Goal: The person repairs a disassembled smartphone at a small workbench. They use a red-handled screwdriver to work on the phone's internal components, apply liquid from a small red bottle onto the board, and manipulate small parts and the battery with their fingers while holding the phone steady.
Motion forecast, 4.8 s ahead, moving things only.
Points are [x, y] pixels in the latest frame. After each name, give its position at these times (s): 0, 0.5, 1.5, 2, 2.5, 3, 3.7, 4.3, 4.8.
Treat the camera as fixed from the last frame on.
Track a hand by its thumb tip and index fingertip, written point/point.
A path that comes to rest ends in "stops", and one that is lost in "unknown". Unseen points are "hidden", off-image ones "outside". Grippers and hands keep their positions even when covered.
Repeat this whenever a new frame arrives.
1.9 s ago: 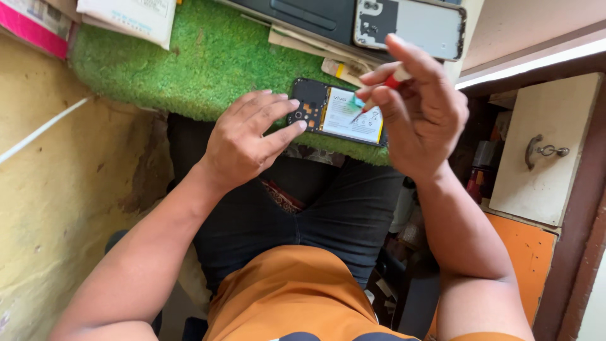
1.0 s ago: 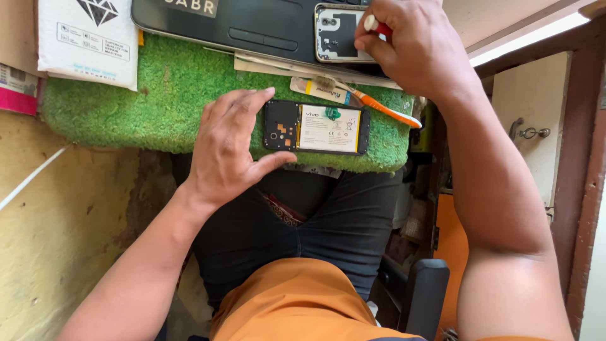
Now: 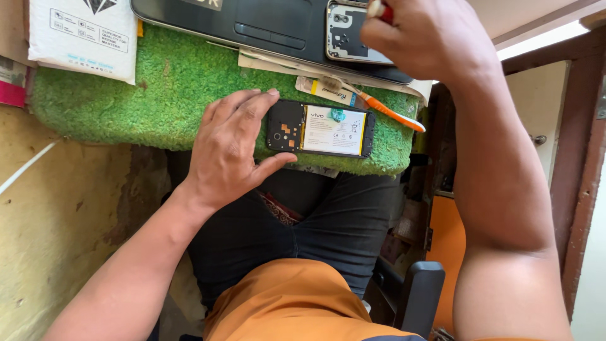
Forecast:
red and white screwdriver: [382, 12] [370, 100] [334, 96] [373, 105] [363, 95] [320, 90] [315, 93] [285, 104] [286, 111]
opened smartphone with exposed battery: [320, 129] [320, 129] [318, 127] [320, 126] [321, 127] [319, 126] [318, 126] [307, 131] [308, 128]
left hand: [295, 159]/[272, 91] [282, 156]/[270, 105] [281, 151]/[280, 110] [279, 150]/[283, 119] stops
right hand: [379, 26]/[388, 18] [352, 110]/[355, 99] [310, 107]/[309, 82] [342, 112]/[336, 87] [367, 82]/[354, 65] [325, 90]/[331, 64] [320, 90]/[323, 68] [280, 106]/[281, 76] [281, 119]/[273, 94]

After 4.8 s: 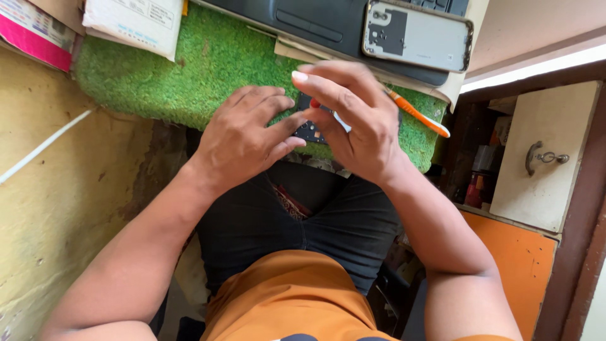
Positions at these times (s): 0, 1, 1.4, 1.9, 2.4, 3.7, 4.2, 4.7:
red and white screwdriver: [313, 102] [319, 103] [318, 97] [314, 110] [411, 86] [455, 23] [413, 26] [440, 11]
opened smartphone with exposed battery: [331, 123] [334, 122] [337, 121] [329, 126] [345, 123] stops
left hand: [299, 141]/[303, 113] [301, 143]/[301, 116] [300, 144]/[300, 117] [302, 143]/[298, 113] [300, 143]/[304, 110] [302, 143]/[299, 92] [305, 143]/[294, 87] [303, 144]/[295, 89]
right hand: [306, 111]/[303, 84] [314, 109]/[314, 83] [310, 114]/[312, 86] [315, 108]/[313, 88] [394, 91]/[432, 53] [441, 30]/[441, 22] [404, 37]/[419, 18] [422, 20]/[433, 13]

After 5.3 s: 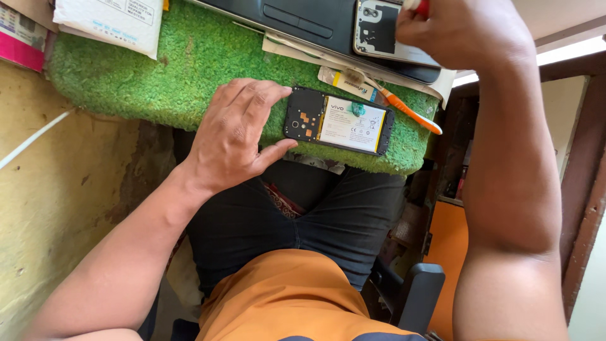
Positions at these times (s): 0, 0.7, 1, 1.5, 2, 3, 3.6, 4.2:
red and white screwdriver: [420, 7] [422, 13] [427, 17] [416, 163] [408, 173] [423, 155] [442, 138] [451, 139]
left hand: [293, 143]/[286, 89] [294, 143]/[285, 89] [293, 142]/[285, 91] [352, 157]/[368, 142] [364, 155]/[369, 148] [360, 158]/[368, 150] [358, 157]/[371, 147] [356, 163]/[368, 147]
right hand: [410, 19]/[428, 21] [403, 33]/[424, 30] [411, 31]/[428, 29] [389, 151]/[397, 144] [387, 157]/[390, 152] [382, 157]/[392, 149] [412, 145]/[421, 123] [459, 142]/[476, 126]

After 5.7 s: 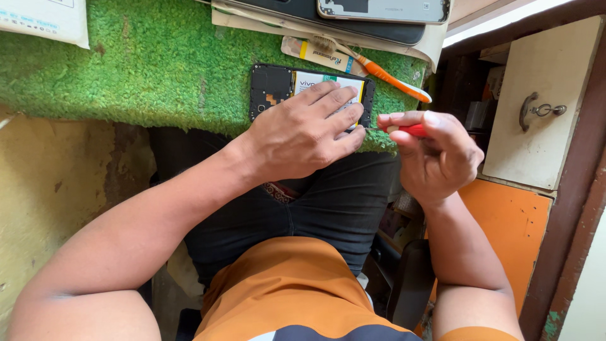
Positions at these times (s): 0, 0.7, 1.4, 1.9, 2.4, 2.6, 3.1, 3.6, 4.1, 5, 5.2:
red and white screwdriver: [409, 131] [413, 123] [426, 114] [425, 113] [419, 118] [413, 126] [414, 125] [411, 125] [409, 126] [404, 129] [401, 130]
right hand: [397, 132]/[430, 112] [402, 120]/[436, 90] [417, 117]/[459, 86] [416, 114]/[457, 84] [410, 119]/[450, 88] [390, 123]/[431, 100] [402, 125]/[431, 108] [391, 125]/[426, 105] [395, 127]/[426, 116] [395, 125]/[410, 117] [387, 126]/[412, 116]

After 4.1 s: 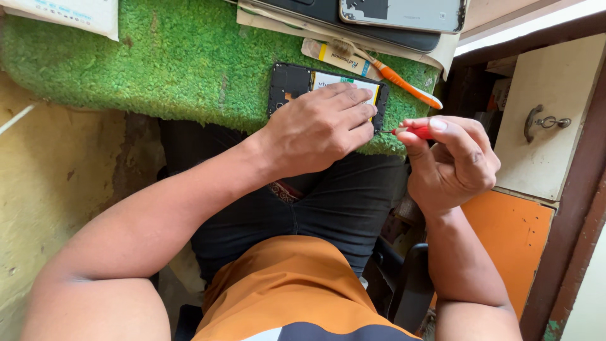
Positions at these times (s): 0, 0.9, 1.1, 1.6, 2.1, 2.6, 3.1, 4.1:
red and white screwdriver: [418, 132] [413, 134] [411, 135] [412, 134] [406, 135] [402, 138] [464, 133] outside
opened smartphone with exposed battery: [328, 98] [327, 98] [327, 97] [328, 97] [328, 97] [328, 96] [327, 96] [292, 86]
left hand: [358, 134]/[364, 124] [356, 135]/[362, 125] [356, 136]/[361, 125] [356, 136]/[359, 124] [357, 135]/[360, 125] [358, 135]/[361, 125] [353, 133]/[376, 121] [325, 119]/[340, 90]
right hand: [404, 132]/[436, 122] [405, 130]/[421, 122] [396, 130]/[422, 122] [392, 129]/[425, 122] [397, 128]/[421, 124] [395, 134]/[413, 130] [463, 135]/[507, 128] [398, 7]/outside

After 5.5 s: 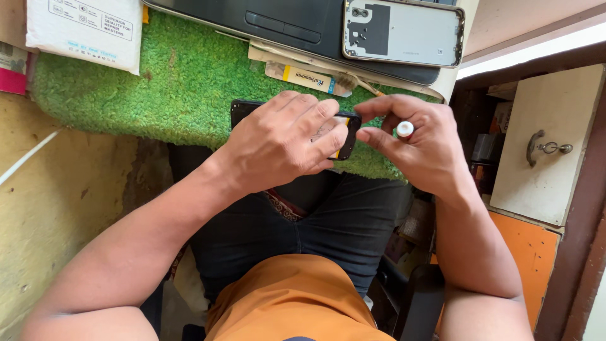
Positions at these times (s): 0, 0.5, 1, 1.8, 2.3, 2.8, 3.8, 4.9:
red and white screwdriver: [404, 132] [395, 133] [393, 134] [430, 123] [387, 118] [381, 122] [441, 77] [401, 85]
right hand: [363, 128]/[365, 109] [358, 126]/[360, 117] [357, 130]/[359, 119] [388, 111]/[396, 95] [377, 114]/[371, 106] [360, 119]/[366, 112] [425, 86]/[463, 34] [396, 92]/[429, 59]

